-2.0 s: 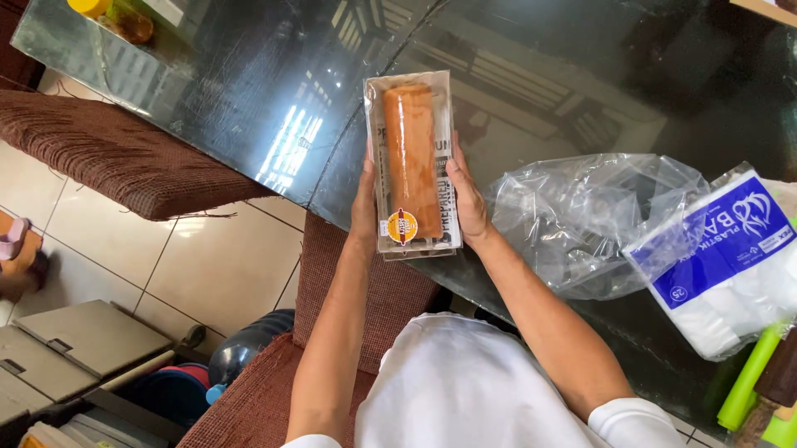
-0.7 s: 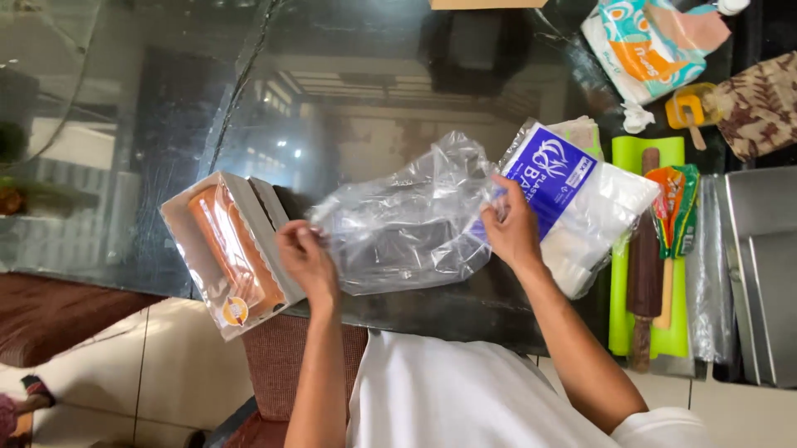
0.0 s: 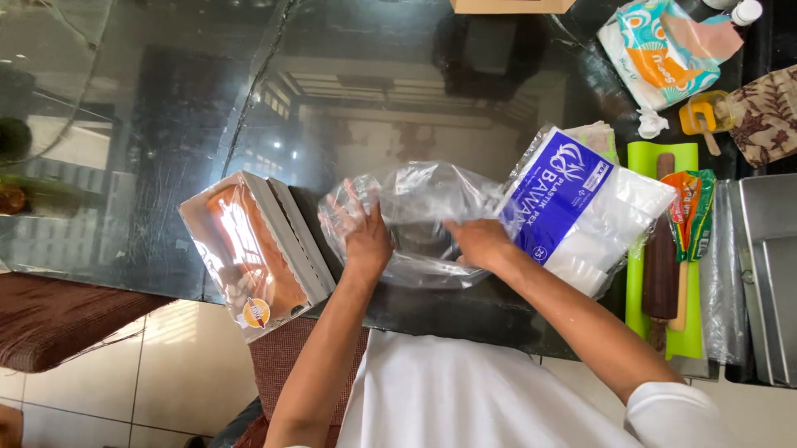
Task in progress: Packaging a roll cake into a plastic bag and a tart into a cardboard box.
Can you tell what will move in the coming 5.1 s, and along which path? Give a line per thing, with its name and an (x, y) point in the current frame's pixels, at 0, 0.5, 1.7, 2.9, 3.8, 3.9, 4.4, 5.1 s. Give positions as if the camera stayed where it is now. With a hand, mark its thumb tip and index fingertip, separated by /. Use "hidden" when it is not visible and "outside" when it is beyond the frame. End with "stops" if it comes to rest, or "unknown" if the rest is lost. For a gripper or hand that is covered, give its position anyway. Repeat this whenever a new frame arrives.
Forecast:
stack of boxed roll cakes with clear lids: (250, 253) (250, 253) (250, 253) (250, 253) (273, 260) (278, 268) (277, 284) (299, 316)
clear plastic carrier bag: (421, 224) (422, 226) (424, 205) (373, 206) stops
left hand: (386, 234)/(377, 193) (428, 301)/(437, 283) (394, 235)/(408, 201) (185, 146)/(209, 149) (207, 278)/(230, 270) (221, 305)/(239, 295) (211, 322)/(241, 293) (242, 337)/(264, 318)
right hand: (460, 262)/(452, 229) (433, 203)/(407, 176) (503, 223)/(497, 206) (355, 311)/(357, 281) (368, 227)/(353, 229) (368, 213)/(354, 218) (373, 222)/(359, 222) (372, 252)/(367, 234)

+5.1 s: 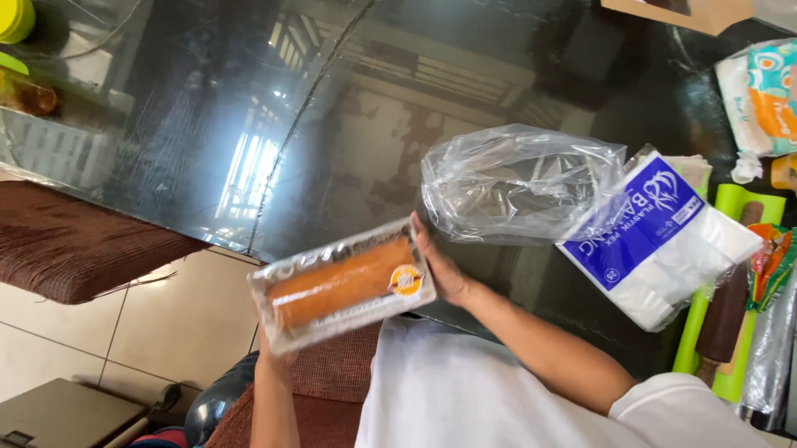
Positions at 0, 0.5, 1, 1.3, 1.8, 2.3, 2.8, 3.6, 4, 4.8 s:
stack of boxed roll cakes with clear lids: (342, 285) (410, 293) (664, 195) (569, 195) (537, 196) (520, 196) stops
clear plastic carrier bag: (523, 184) (523, 184) (523, 184) (523, 184) (523, 184) (539, 202) (535, 218) (504, 214) (518, 223) (551, 225)
left hand: (264, 295)/(284, 281) (305, 272)/(340, 263) (455, 161)/(494, 161) (403, 179)/(437, 175) (406, 183)/(438, 181) (413, 235)/(417, 215) (419, 238)/(422, 228) (409, 237)/(408, 227) (412, 250)/(411, 233) (408, 249)/(411, 236)
right hand: (426, 236)/(412, 217) (519, 238)/(479, 226) (785, 184)/(701, 163) (656, 169)/(597, 165) (608, 167)/(557, 166) (586, 224)/(580, 227) (442, 255)/(445, 226) (504, 244)/(515, 230) (510, 258)/(518, 243) (556, 248)/(556, 237)

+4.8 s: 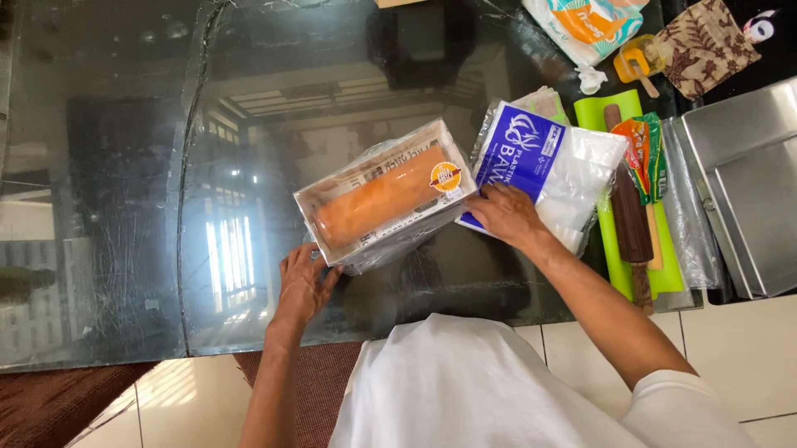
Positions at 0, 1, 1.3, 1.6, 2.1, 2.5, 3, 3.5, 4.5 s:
stack of boxed roll cakes with clear lids: (385, 195) (385, 195) (378, 210) (368, 210) (358, 211) (367, 211) (367, 198) stops
clear plastic carrier bag: (389, 212) (401, 207) (395, 217) (400, 218) (386, 215) (370, 213) (379, 196) (373, 203) (377, 212)
left hand: (339, 269)/(339, 256) (341, 248)/(337, 255) (341, 243)/(335, 246) (335, 234)/(335, 234) (321, 215)/(315, 213) (312, 209)/(306, 206) (314, 214)/(304, 204) (314, 189)/(314, 182) (379, 173)/(374, 174)
right hand: (472, 212)/(469, 202) (384, 135)/(381, 121) (300, 176)/(328, 186) (303, 202)/(326, 207) (304, 207)/(323, 208) (319, 190)/(340, 196) (417, 159)/(420, 155) (404, 175)/(405, 170) (416, 164)/(406, 159)

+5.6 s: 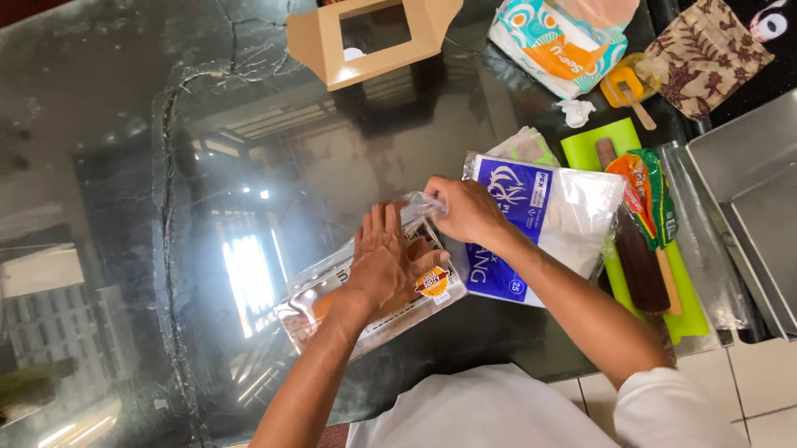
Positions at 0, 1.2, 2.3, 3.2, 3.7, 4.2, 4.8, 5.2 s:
stack of boxed roll cakes with clear lids: (371, 286) (373, 295) (359, 312) (353, 331) stops
clear plastic carrier bag: (374, 274) (379, 295) (361, 313) (353, 307) (352, 324) (360, 314) (347, 334) (351, 347)
left hand: (450, 258)/(406, 206) (441, 253)/(402, 198) (441, 262)/(389, 183) (306, 283)/(292, 280) (291, 303)/(307, 300) (330, 329)/(323, 330) (299, 335)/(307, 329) (284, 339)/(287, 317)
right hand: (432, 210)/(432, 197) (466, 265)/(466, 244) (414, 216)/(407, 199) (436, 273)/(427, 252) (413, 258)/(428, 251) (432, 272)/(441, 246) (427, 263)/(437, 250) (483, 192)/(484, 215)

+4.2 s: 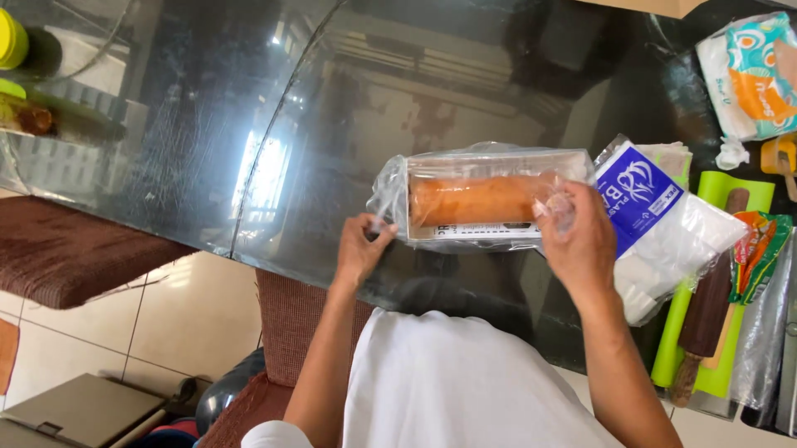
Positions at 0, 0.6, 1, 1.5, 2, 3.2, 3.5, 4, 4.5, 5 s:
stack of boxed roll cakes with clear lids: (493, 198) (493, 198) (493, 198) (493, 198) (478, 190) (458, 184) (453, 187) (453, 193) (441, 197) (484, 204)
clear plastic carrier bag: (479, 198) (478, 199) (502, 198) (517, 192) (484, 175) (463, 180) (461, 186) (467, 188) (479, 186) (479, 186)
left hand: (392, 227)/(384, 226) (396, 200)/(399, 203) (414, 178)/(418, 166) (395, 138)/(407, 138) (331, 69)/(355, 74) (407, 238)/(388, 216) (394, 230)/(391, 226) (387, 234)/(389, 222) (399, 200)/(403, 172) (402, 199)/(408, 171)
right hand: (537, 210)/(557, 192) (537, 200)/(548, 196) (650, 149)/(634, 171) (664, 134)/(634, 141) (730, 67)/(678, 89) (418, 225)/(387, 154) (419, 227)/(390, 155) (405, 147)/(411, 143) (425, 196)/(405, 168) (419, 182)/(420, 175)

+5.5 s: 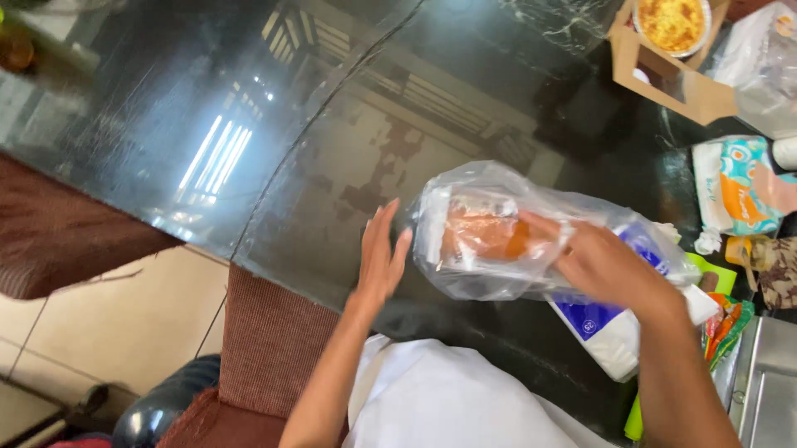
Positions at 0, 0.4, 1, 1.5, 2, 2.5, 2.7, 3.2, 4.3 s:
stack of boxed roll cakes with clear lids: (508, 236) (508, 236) (595, 243) (576, 219) (556, 214) (490, 198) (494, 200) (504, 217) (556, 194)
clear plastic carrier bag: (536, 234) (512, 230) (590, 221) (573, 200) (575, 199) (509, 183) (514, 185) (514, 203) (562, 170)
left hand: (408, 238)/(397, 207) (476, 249)/(469, 222) (484, 116)/(503, 133) (484, 87)/(495, 109) (481, 135)/(487, 137) (403, 190)/(421, 183) (415, 196)/(424, 191) (387, 191)/(377, 169) (628, 85)/(628, 97)
right hand: (539, 263)/(527, 227) (607, 267)/(646, 252) outside/(748, 194) (758, 156)/(712, 161) (601, 211)/(567, 202) (581, 221)/(539, 209) (573, 225)/(535, 212) (691, 239)/(660, 211) (664, 297)/(653, 279)

